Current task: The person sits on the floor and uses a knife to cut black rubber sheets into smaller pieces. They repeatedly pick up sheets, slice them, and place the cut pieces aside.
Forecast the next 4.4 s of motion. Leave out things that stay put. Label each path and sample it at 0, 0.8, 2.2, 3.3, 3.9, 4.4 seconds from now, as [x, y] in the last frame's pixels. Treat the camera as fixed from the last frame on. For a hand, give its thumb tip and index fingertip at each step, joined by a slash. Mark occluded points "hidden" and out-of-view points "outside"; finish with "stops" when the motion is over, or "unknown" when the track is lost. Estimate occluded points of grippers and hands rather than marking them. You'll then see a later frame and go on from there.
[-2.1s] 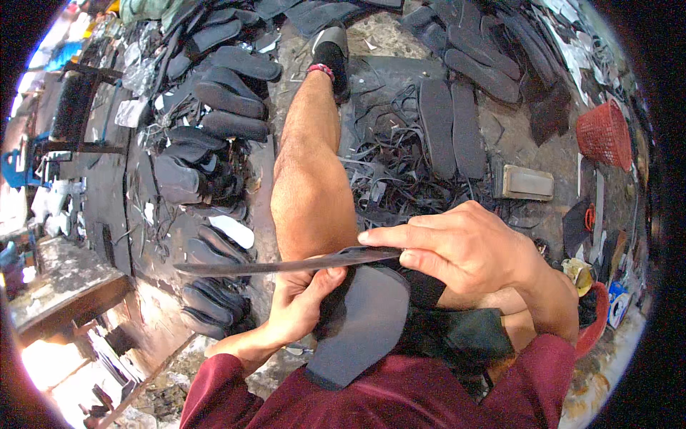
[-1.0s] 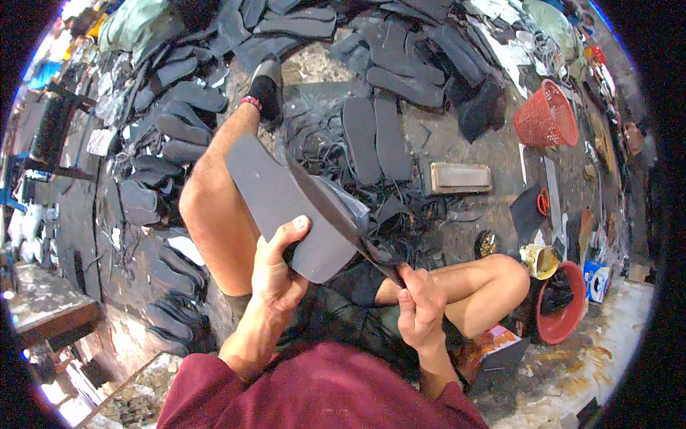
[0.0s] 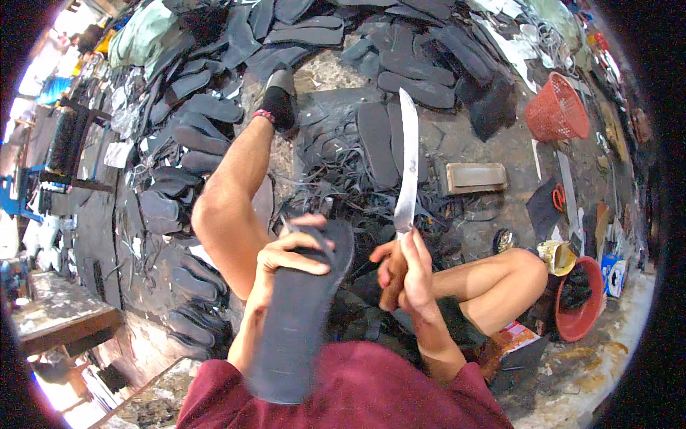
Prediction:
long curved knife: [407, 193] [470, 194] [467, 209] [377, 277] [297, 141] [258, 113]
black rubber sole: [300, 311] [334, 224] hidden hidden hidden hidden
black rubber sole: [376, 144] [376, 144] [354, 110] [280, 218] [287, 207] [281, 209]
black rubber sole with small white mark: [405, 142] [405, 142] [373, 107] [348, 179] [361, 175] [355, 191]
left hand: [326, 285]/[333, 264] [334, 243]/[334, 227] [358, 135]/[333, 127] [288, 213]/[265, 195] [301, 208]/[277, 191] [292, 223]/[266, 202]
right hand: [402, 232]/[393, 215] [430, 213]/[430, 209] [426, 240]/[428, 235] [407, 311]/[402, 293] [344, 234]/[341, 216] [350, 203]/[343, 188]

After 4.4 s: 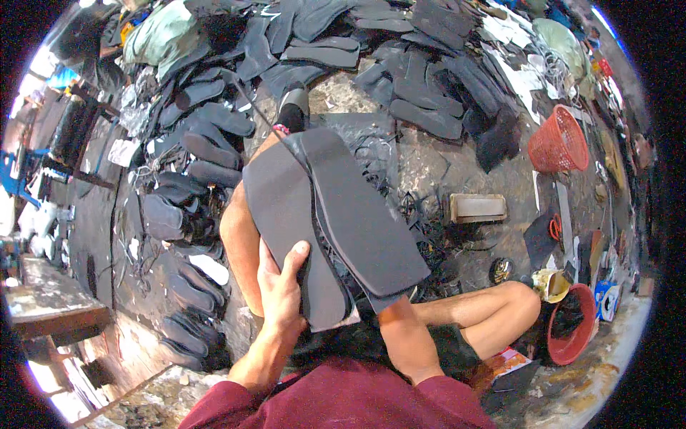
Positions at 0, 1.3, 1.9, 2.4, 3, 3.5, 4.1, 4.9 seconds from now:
long curved knife: [273, 129] [357, 289] [351, 261] [386, 269] [316, 204] [270, 233] [297, 259] [375, 182]
black rubber sole: [295, 231] [296, 300] [311, 304] [331, 219] [317, 237] [281, 304] [278, 298] [305, 191]
black rubber sole with small white mark: [362, 214] [411, 210] stops
left hand: [304, 244]/[276, 221] [284, 280]/[296, 272] [267, 294]/[305, 264] [324, 223]/[322, 212] [330, 279]/[318, 258] [271, 240]/[283, 234] [290, 273]/[293, 262] [322, 211]/[314, 193]
right hand: [357, 227]/[350, 211] [421, 308]/[415, 290] [390, 263]/[366, 259] [422, 332]/[420, 310] [360, 252]/[358, 227] [339, 290]/[331, 265] [381, 275]/[360, 248] [413, 275]/[422, 241]

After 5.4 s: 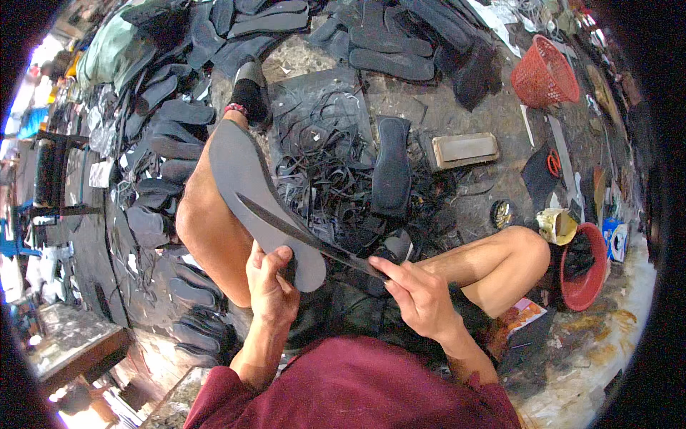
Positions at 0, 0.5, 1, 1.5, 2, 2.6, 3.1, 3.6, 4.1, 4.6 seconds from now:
long curved knife: [316, 243] [368, 95] [481, 145] [484, 161] [464, 154] [374, 184] [292, 213] [257, 241] [282, 245] [228, 243]
black rubber sole: [263, 206] [312, 213] [305, 111] hidden hidden hidden hidden hidden hidden hidden
black rubber sole with small white mark: [391, 166] [391, 166] [391, 166] [391, 166] [375, 136] [250, 252] [249, 246] [244, 308] [236, 292] [250, 294]
left hand: [282, 247]/[279, 222] [316, 240]/[367, 238] [273, 195]/[278, 177] [382, 146]/[353, 125] [374, 184]/[362, 156] [252, 237]/[258, 219] [262, 242]/[260, 224] [225, 241]/[240, 228] [238, 253]/[250, 236] [277, 266]/[283, 248]
right hand: [386, 285]/[375, 258] [337, 163]/[347, 131] [459, 178]/[457, 168] [459, 188]/[462, 178] [427, 196]/[439, 181] [418, 276]/[409, 255] [340, 256]/[327, 232] [322, 272]/[305, 244] [350, 265]/[332, 242] [281, 217]/[259, 215]

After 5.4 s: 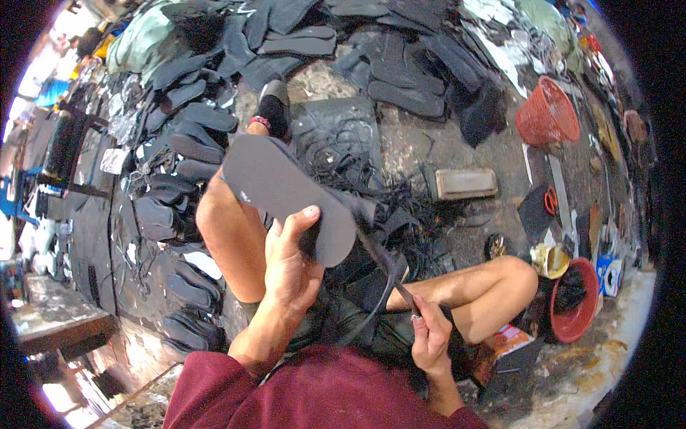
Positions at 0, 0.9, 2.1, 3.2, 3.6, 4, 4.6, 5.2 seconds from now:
long curved knife: [384, 263] [263, 148] [228, 238] [370, 258] [312, 224] [384, 177] [482, 166] [617, 247]
black rubber sole with small white mark: [289, 198] [278, 230] [273, 284] [283, 202] [279, 222] [323, 291] [360, 184] hidden
left hand: [307, 210]/[315, 200] [313, 298]/[300, 256] [269, 258]/[278, 247] [292, 212]/[301, 203] [295, 251]/[292, 230] [328, 262]/[330, 241] [325, 252]/[334, 237] [309, 114]/[308, 108]
right hand: [418, 317]/[416, 297] [307, 186]/[298, 164] [303, 229]/[272, 192] [417, 314]/[416, 289] [379, 273]/[368, 248] [366, 234]/[375, 201] [449, 192]/[454, 181] [604, 262]/[601, 252]

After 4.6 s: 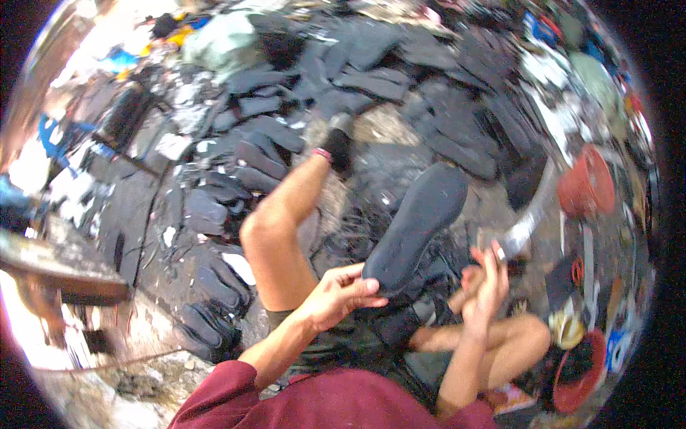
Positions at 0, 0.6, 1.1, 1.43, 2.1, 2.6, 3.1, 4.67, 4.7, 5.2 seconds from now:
long curved knife: [521, 231] [626, 317] [492, 248] [520, 298] hidden hidden [394, 310] [379, 272] [370, 277] [355, 282]
black rubber sole with white smears: [461, 153] [461, 153] [461, 153] [459, 143] [359, 162] [322, 195] [334, 243] [312, 316] [308, 324] [313, 316]
black rubber sole with white smears: [467, 133] [467, 133] [467, 133] [464, 122] [371, 130] [371, 149] [379, 213] [430, 234] stops
left hand: [374, 281]/[383, 270] [381, 156]/[381, 150] [439, 158]/[414, 147] [436, 128]/[423, 120] [353, 159]/[331, 150] [327, 200]/[310, 176] [337, 251]/[325, 232] [313, 255]/[327, 256] [310, 258]/[325, 262] [321, 268]/[333, 268]
right hand: [489, 250]/[494, 241] [612, 331]/[611, 323] [491, 271]/[491, 273] [502, 317]/[504, 318] [499, 313]/[513, 300] [474, 349]/[481, 328] [420, 352]/[420, 336] [387, 326]/[396, 295] [397, 326]/[403, 302] [400, 313]/[395, 293]

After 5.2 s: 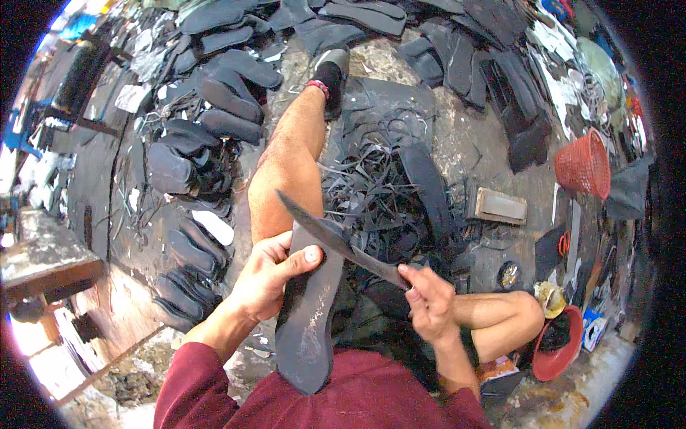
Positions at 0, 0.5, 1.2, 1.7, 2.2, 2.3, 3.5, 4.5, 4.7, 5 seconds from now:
long curved knife: [352, 253] [315, 246] [416, 261] [402, 272] [348, 168] [339, 140] [323, 248] [438, 211] [455, 205] [505, 228]
black rubber sole with white smears: [309, 306] [323, 321] [361, 184] [349, 192] [337, 212] [331, 213] [330, 305] [368, 343] [318, 277] [389, 201]
left hand: [317, 251]/[330, 244] [357, 290]/[360, 258] [382, 211]/[369, 181] [371, 221]/[361, 190] [364, 275]/[346, 223] [357, 279]/[341, 228] [339, 277]/[343, 263] [364, 326]/[364, 325] [331, 209]/[329, 215] [313, 172]/[388, 167]
right hand: [405, 289]/[400, 268] [394, 240]/[366, 229] [427, 325]/[430, 306] [431, 331]/[433, 313] [386, 239]/[390, 210] [384, 208]/[384, 179] [411, 262]/[394, 212] [459, 285]/[426, 258] [440, 278]/[425, 246] [425, 274]/[430, 252]

